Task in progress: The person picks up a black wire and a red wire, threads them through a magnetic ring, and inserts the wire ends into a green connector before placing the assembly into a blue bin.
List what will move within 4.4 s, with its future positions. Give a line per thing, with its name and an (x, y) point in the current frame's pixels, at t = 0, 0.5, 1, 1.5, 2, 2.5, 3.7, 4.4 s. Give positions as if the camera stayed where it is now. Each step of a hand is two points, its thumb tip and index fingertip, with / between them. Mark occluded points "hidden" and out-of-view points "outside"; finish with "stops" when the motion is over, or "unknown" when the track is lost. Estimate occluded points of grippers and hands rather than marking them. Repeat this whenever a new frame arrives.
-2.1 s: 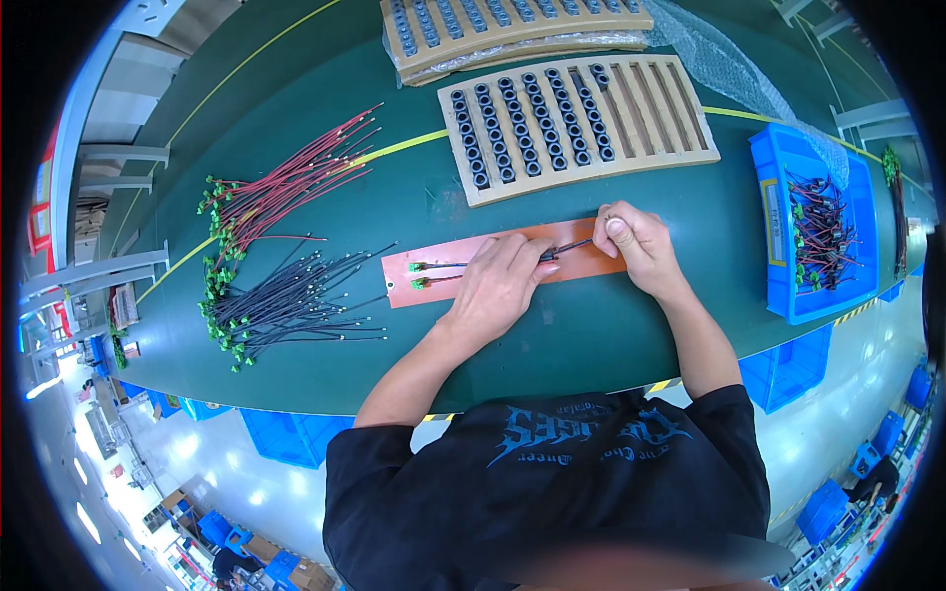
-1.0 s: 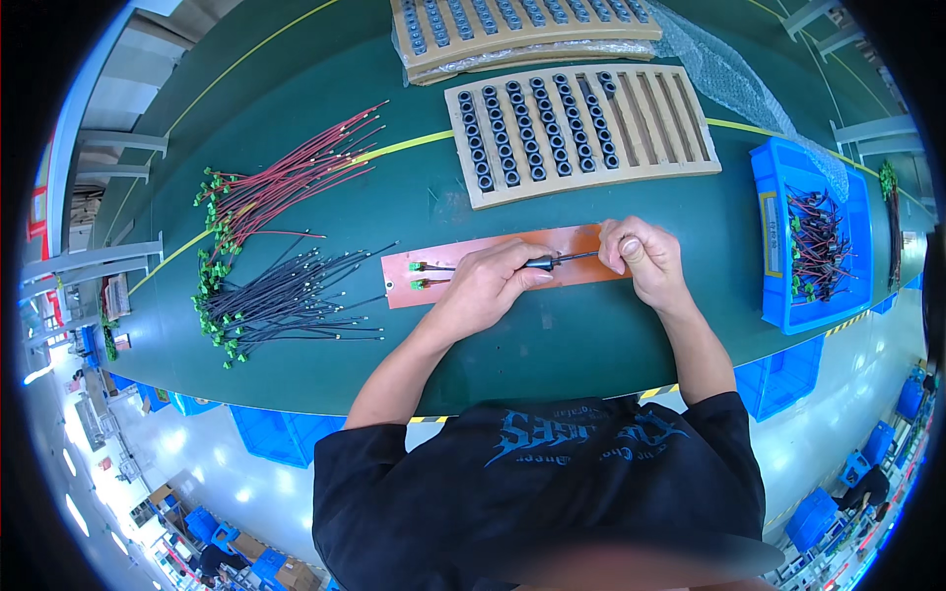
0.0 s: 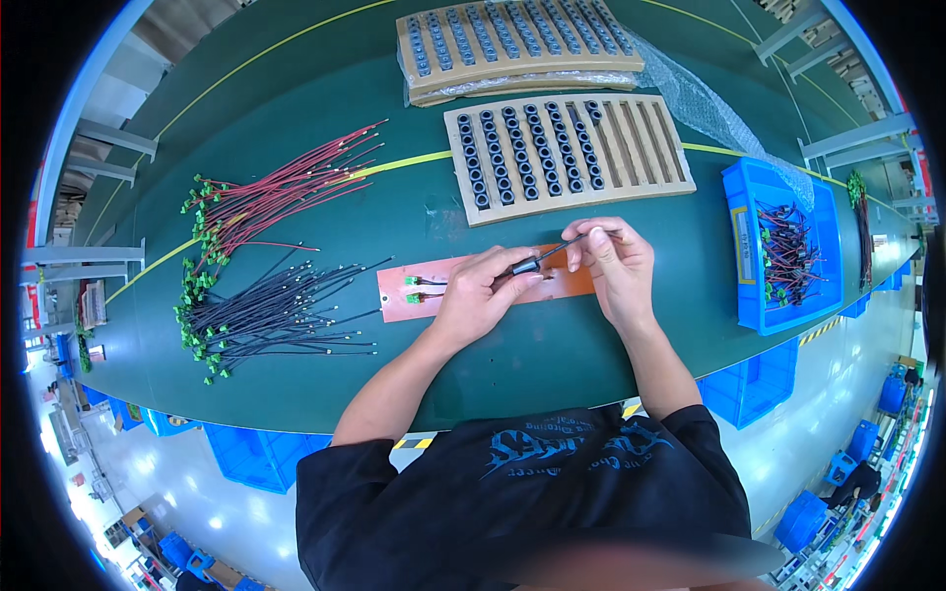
red and black wire assembly with magnetic ring: (525, 266) (535, 270) (547, 255) (562, 243) (684, 239) hidden hidden hidden
left hand: (534, 279)/(533, 252) (536, 281)/(544, 255) (550, 269)/(552, 244) (559, 257)/(559, 232) (606, 295)/(618, 261) (558, 338)/(584, 328) (138, 341)/(135, 328) (281, 411)/(281, 405)
right hand: (597, 231)/(575, 227) (617, 222)/(596, 240) (633, 208)/(614, 199) (648, 199)/(629, 190) (716, 226)/(699, 226) (834, 228)/(841, 228) (613, 133)/(619, 134) (618, 134)/(617, 124)

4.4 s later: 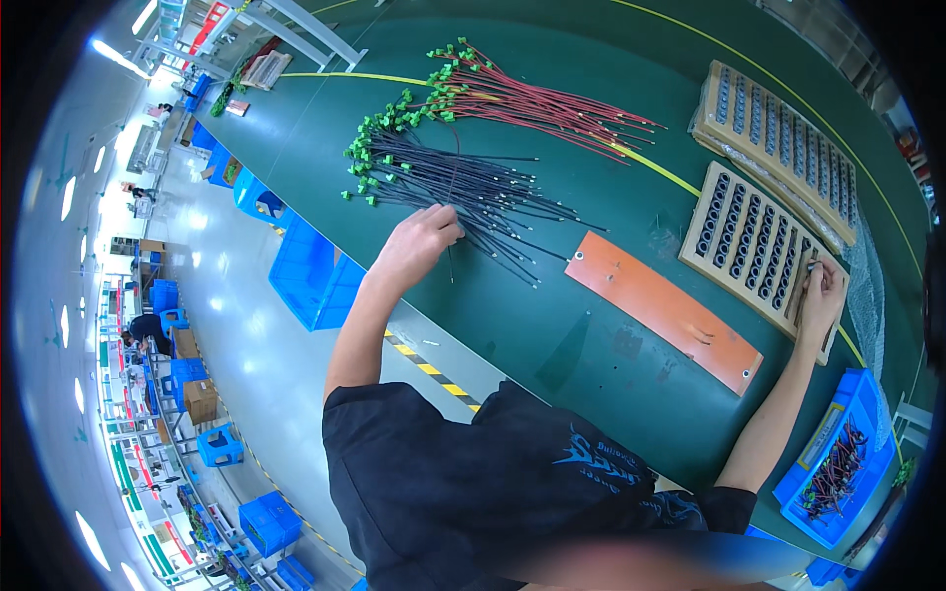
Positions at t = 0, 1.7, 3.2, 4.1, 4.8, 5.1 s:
red wire with green connector: (454, 170) (759, 305) (652, 253) (677, 264) (741, 326) (742, 312)
black wire with green connector: (452, 236) (759, 305) (655, 248) (678, 261) (741, 326) (735, 312)
dark gray magnetic ring: hidden (787, 337) (769, 310) (765, 319) (738, 324) (714, 306)
left hand: (448, 240)/(454, 235) (750, 305)/(745, 297) (736, 299)/(723, 296) (740, 313)/(744, 312) (684, 313)/(689, 302) (650, 289)/(662, 279)
right hand: (817, 264)/(819, 257) (780, 321)/(784, 295) (785, 314)/(779, 299) (772, 327)/(769, 300) (754, 332)/(737, 318) (734, 310)/(718, 298)

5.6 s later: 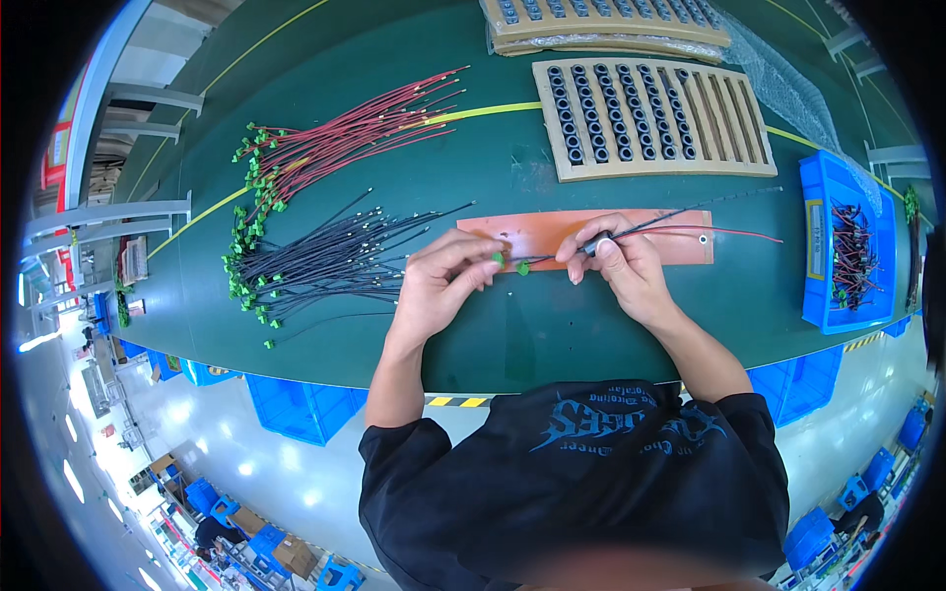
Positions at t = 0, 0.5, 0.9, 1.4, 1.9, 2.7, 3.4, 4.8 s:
red wire with green connector: (628, 233) (632, 236) (633, 228) (634, 220) (639, 210) (636, 205) (569, 204) (586, 212)
black wire with green connector: (628, 230) (632, 234) (633, 229) (634, 220) (639, 209) (631, 202) (565, 205) (585, 209)
dark gray magnetic ring: (596, 244) (594, 242) (596, 233) (600, 227) (602, 220) (594, 214) (586, 225) (607, 234)
left hand: (489, 268)/(499, 249) (485, 233)/(489, 221) (491, 237)/(496, 219) (500, 236)/(503, 215) (527, 244)/(539, 226) (507, 234)/(499, 193) (565, 260)/(600, 232) (551, 207)/(557, 192)
right hand: (599, 243)/(578, 240) (595, 247)/(572, 232) (597, 235)/(574, 227) (597, 225)/(579, 221) (608, 211)/(587, 210) (593, 210)/(575, 213) (575, 225)/(570, 213) (599, 244)/(600, 226)

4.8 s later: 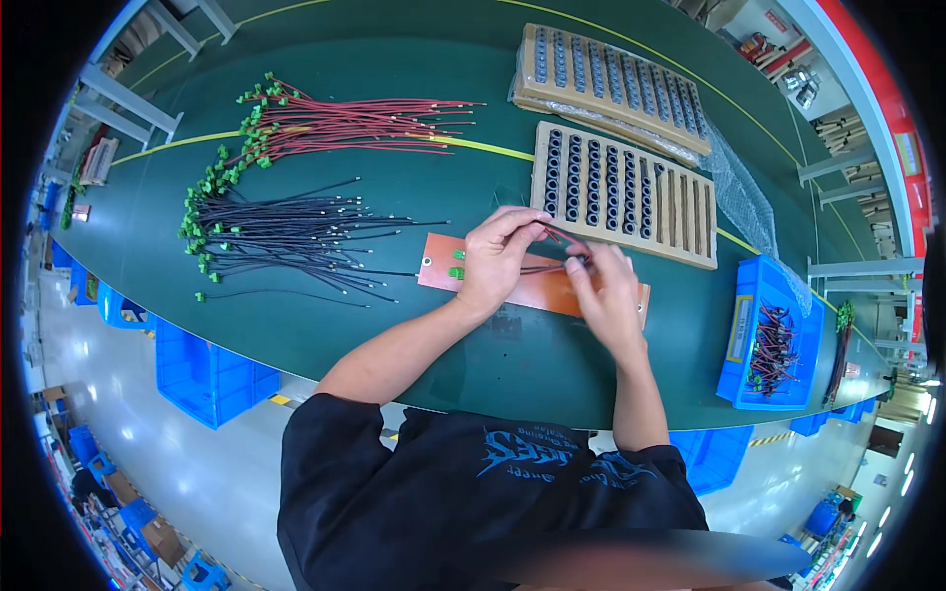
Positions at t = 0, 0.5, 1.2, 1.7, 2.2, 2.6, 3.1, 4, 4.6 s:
red wire with green connector: (565, 238) (564, 222) (557, 261) (563, 270) (554, 266) (573, 263) (604, 243) (631, 241) (631, 241)
black wire with green connector: (565, 235) (562, 218) (557, 258) (563, 270) (554, 266) (569, 265) (601, 243) (631, 241) (631, 241)
dark gray magnetic ring: (578, 262) (575, 254) (575, 252) (563, 260) (553, 257) (569, 264) (592, 243) (617, 239) (617, 240)
left hand: (537, 225)/(546, 214) (537, 223)/(541, 214) (540, 262)/(540, 257) (548, 268)/(549, 268) (543, 267)/(544, 252) (579, 272)/(586, 255) (614, 255)/(616, 253) (630, 245)/(629, 246) (630, 245)/(627, 246)
right hand: (569, 268)/(573, 253) (581, 244)/(574, 236) (581, 253)/(588, 244) (580, 266)/(578, 237) (590, 256)/(587, 252) (648, 261)/(643, 254) (647, 249)/(640, 243) (662, 239)/(647, 250) (662, 240)/(646, 243)

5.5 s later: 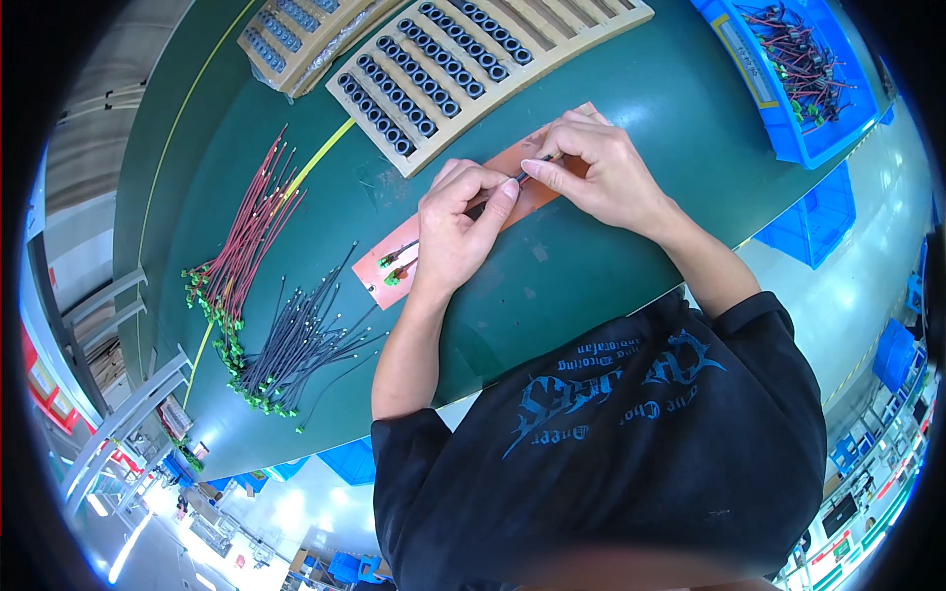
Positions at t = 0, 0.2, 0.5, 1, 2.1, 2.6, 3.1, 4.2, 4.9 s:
red wire with green connector: (485, 204) (495, 207) (493, 202) (502, 192) (499, 191) (517, 182) (511, 188) (512, 180) (559, 141)
black wire with green connector: (485, 204) (495, 207) (491, 206) (502, 197) (499, 196) (517, 185) (511, 191) (512, 180) (559, 141)
dark gray magnetic ring: (476, 208) (489, 211) (491, 206) (501, 197) (498, 196) (516, 186) (511, 192) (508, 181) hidden
left hand: (508, 186)/(506, 182) (501, 199)/(490, 183) (499, 221)/(478, 197) (503, 207)/(489, 191) (506, 202)/(489, 194) (521, 190)/(507, 182) (515, 197)/(498, 188) (569, 133)/(559, 139) (573, 133)/(570, 144)
right hand: (534, 164)/(551, 164) (549, 168)/(568, 170) (553, 159)/(569, 159) (569, 145)/(589, 149) (571, 144)/(592, 144) (585, 136)/(605, 137) (581, 133)/(602, 138) (579, 120)/(595, 122) (579, 121)/(595, 122)

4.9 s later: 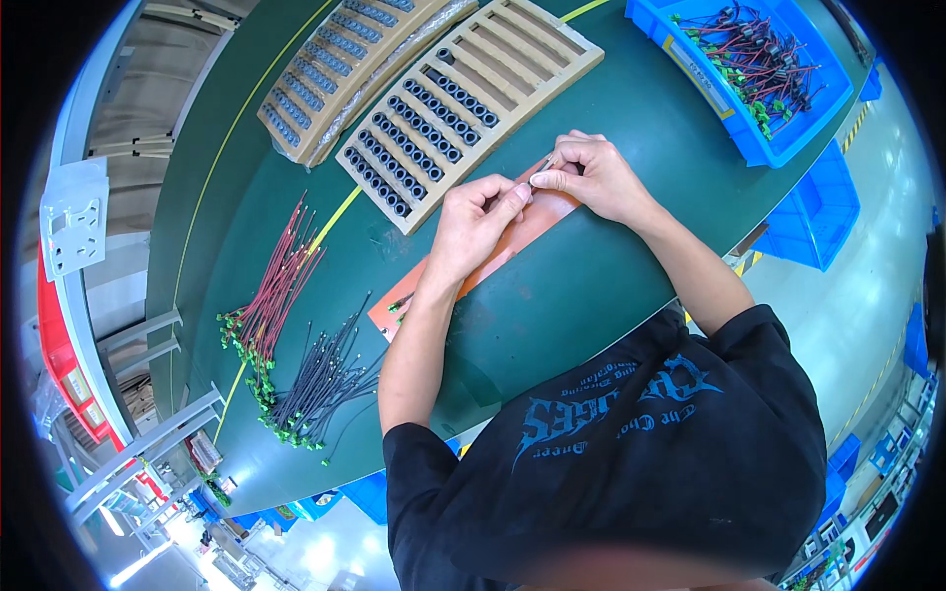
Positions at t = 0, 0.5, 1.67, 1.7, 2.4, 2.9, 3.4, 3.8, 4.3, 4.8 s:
red wire with green connector: (517, 199) (522, 203) (467, 245) (467, 243) (456, 239) (475, 224) (474, 222) (472, 232) (543, 202) hidden
black wire with green connector: (517, 199) (522, 203) (467, 247) (467, 246) (457, 241) (475, 224) (474, 222) (472, 232) (543, 202) hidden
dark gray magnetic ring: hidden hidden (468, 250) (468, 249) (459, 242) (472, 229) (471, 228) (472, 236) (552, 187) hidden
left hand: (527, 191)/(529, 201) (532, 194)/(532, 200) (483, 254)/(467, 235) (481, 251)/(467, 235) (468, 242)/(458, 235) (464, 231)/(475, 224) (473, 231)/(477, 220) (473, 241)/(467, 227) (518, 302)/(460, 280) (463, 369)/(464, 355)
right hand: (531, 180)/(549, 178) (529, 176)/(554, 177) (510, 186)/(538, 185) (509, 185)/(537, 183) (499, 174)/(530, 172) (515, 162)/(547, 166) (516, 160)/(545, 170) (506, 185)/(537, 186) (588, 154)/(558, 175) (821, 46)/(832, 54)

